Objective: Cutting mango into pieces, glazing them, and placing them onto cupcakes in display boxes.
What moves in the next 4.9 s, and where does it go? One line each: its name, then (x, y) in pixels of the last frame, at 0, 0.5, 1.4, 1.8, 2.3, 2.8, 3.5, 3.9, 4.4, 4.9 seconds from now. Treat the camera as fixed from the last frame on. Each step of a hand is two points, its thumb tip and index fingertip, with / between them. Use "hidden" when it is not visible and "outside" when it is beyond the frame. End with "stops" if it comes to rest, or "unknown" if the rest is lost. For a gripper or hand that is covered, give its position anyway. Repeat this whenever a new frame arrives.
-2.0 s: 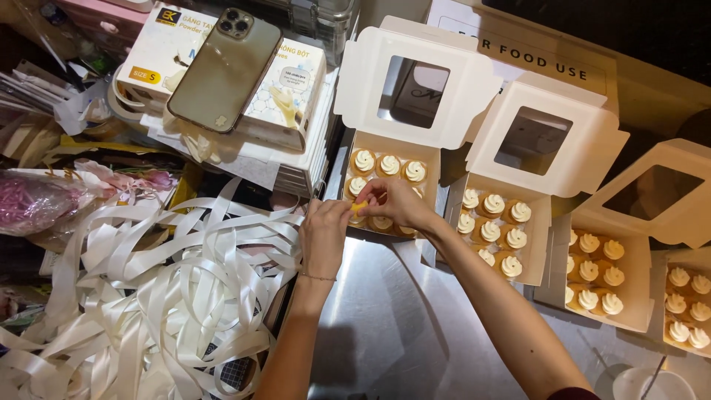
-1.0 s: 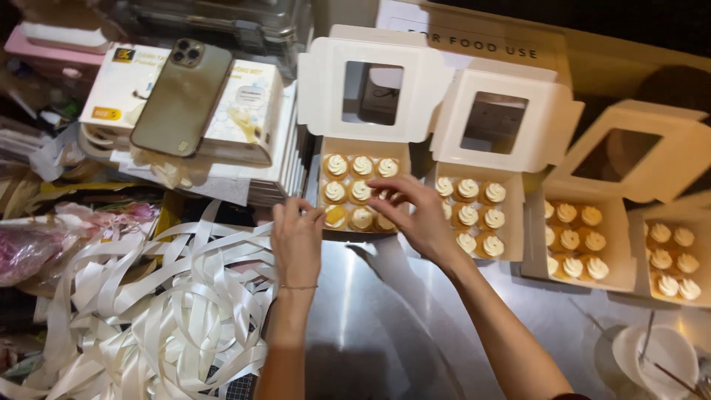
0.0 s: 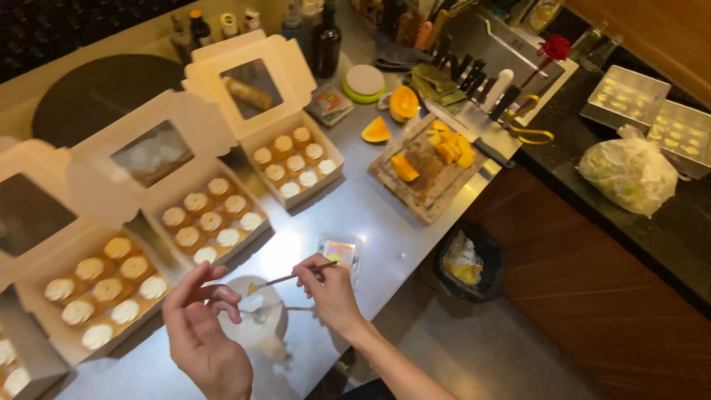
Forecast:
wooden-handled glazing brush: (293, 277) (536, 243) (561, 254) (556, 205) (394, 213) (170, 365) (270, 283) (287, 290) hidden hidden
small orange mango piece: hidden hidden (448, 154) (455, 175) (304, 280) outside outside outside outside outside
left hand: (192, 301)/(203, 267) (450, 154)/(453, 136) (445, 166)/(441, 158) (447, 174)/(450, 180) (333, 284)/(322, 250) outside outside outside outside outside
right hand: (298, 272)/(295, 278) (572, 243)/(557, 242) (595, 258)/(575, 255) (591, 204)/(575, 208) (421, 188)/(399, 217) (152, 356)/(181, 354) (280, 257)/(279, 278) (298, 289)/(326, 299) outside outside

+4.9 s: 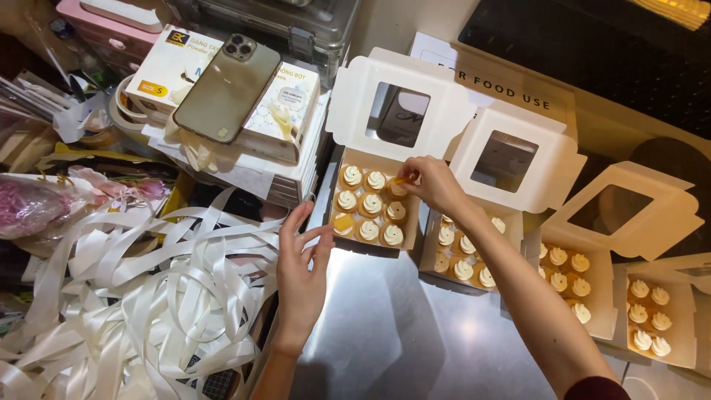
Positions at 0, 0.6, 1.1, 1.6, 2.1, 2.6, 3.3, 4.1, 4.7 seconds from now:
left hand: (343, 251)/(323, 210) (305, 256)/(284, 227) (294, 266)/(277, 240) (537, 355)/(539, 301) outside outside outside outside outside
right hand: (401, 188)/(399, 179) (400, 190)/(400, 182) (398, 183)/(402, 172) outside outside outside outside outside outside

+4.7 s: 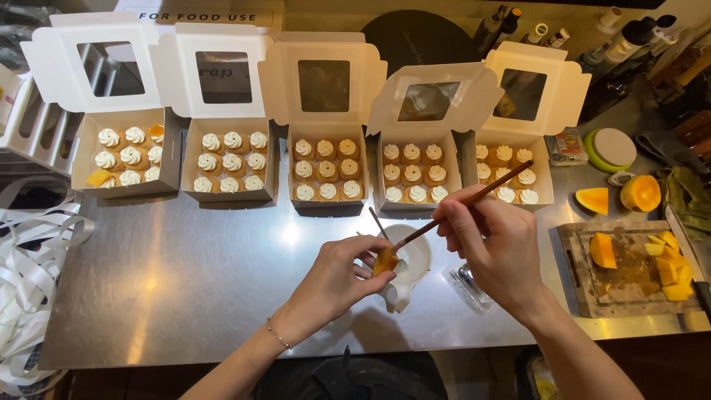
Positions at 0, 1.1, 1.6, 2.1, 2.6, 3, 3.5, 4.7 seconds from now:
wooden-handled glazing brush: (455, 211) (434, 243) stops
small orange mango piece: (386, 261) (207, 225) (169, 183) (213, 180) (191, 171) stops
left hand: (392, 280)/(394, 248) (228, 237)/(229, 193) (189, 200)/(180, 173) (115, 206)/(98, 194) (121, 226)/(105, 209) (255, 215)/(248, 196) (584, 291)/(582, 271) (617, 294)/(619, 282)
right hand: (446, 199)/(440, 219) (235, 237)/(228, 217) (192, 197)/(197, 183) (224, 192)/(224, 180) (199, 179)/(203, 150) (565, 268)/(567, 258) (686, 279)/outside (631, 306)/(643, 288)

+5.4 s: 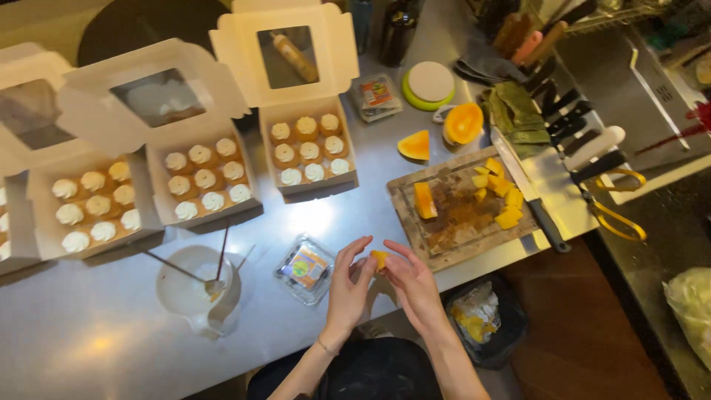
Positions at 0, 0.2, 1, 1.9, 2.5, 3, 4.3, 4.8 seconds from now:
wooden-handled glazing brush: (220, 261) (220, 261) (199, 236) (140, 234) (257, 213) (153, 233) (230, 258) (230, 258)
small square mango piece: (379, 260) (303, 279) (117, 308) (139, 298) (212, 275) (136, 280) (18, 270) (69, 221)
left hand: (374, 263)/(371, 241) (312, 286)/(313, 261) (132, 320)/(128, 287) (144, 310)/(143, 279) (227, 285)/(232, 248) (153, 285)/(158, 249) (24, 276)/(34, 250) outside
right hand: (391, 265)/(384, 243) (318, 279)/(306, 269) (210, 204)/(211, 231) (123, 205)/(141, 235) (265, 180)/(262, 211) (128, 218)/(148, 248) (25, 277)/(15, 255) (81, 228)/(78, 214)

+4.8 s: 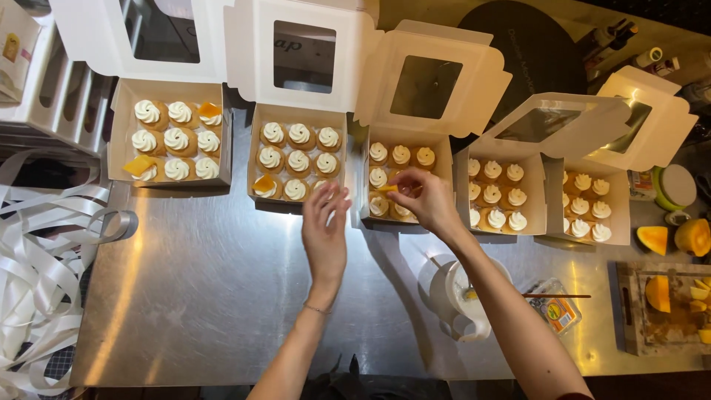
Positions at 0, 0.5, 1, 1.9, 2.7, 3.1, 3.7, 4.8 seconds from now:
wooden-handled glazing brush: (535, 296) (535, 296) (535, 296) (535, 296) (535, 296) (535, 296) (535, 296) (680, 305)
small square mango piece: (387, 189) (378, 202) (386, 195) stops
square mango chunk: hidden hidden hidden hidden (687, 299) (684, 303) (677, 327) (529, 312)
left hand: (343, 202)/(326, 182) (309, 223)/(296, 205) (307, 230)/(294, 209) outside outside (690, 317)/(678, 307) (705, 350)/(695, 322) (555, 342)/(536, 299)
right hand: (388, 198)/(391, 185) (382, 212)/(380, 199) (446, 196)/(455, 175) outside (696, 307)/(695, 301) (686, 310)/(692, 307) (665, 324)/(663, 303) outside/(666, 295)

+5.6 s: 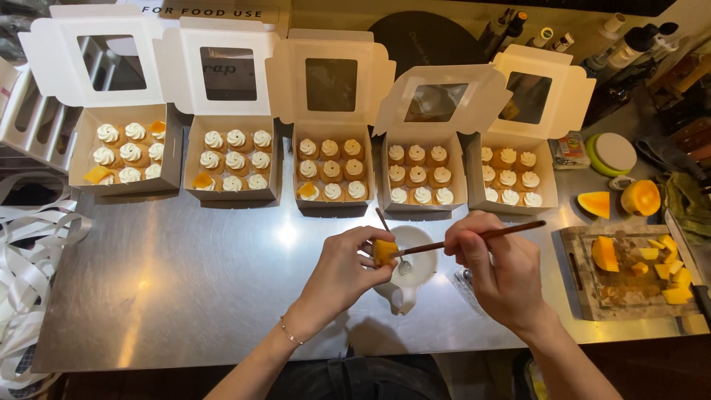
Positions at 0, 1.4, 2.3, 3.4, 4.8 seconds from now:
wooden-handled glazing brush: (464, 241) (440, 242) stops
square mango chunk: (384, 252) (332, 148) (337, 167) (346, 170) (346, 170)
left hand: (395, 272)/(396, 239) (329, 150)/(331, 140) (327, 177)/(331, 180) (591, 265)/(589, 234) (663, 286)/(666, 293)
right hand: (462, 227)/(445, 244) (337, 158)/(338, 147) (342, 175)/(336, 167) (675, 313)/(693, 315) outside/(707, 303)

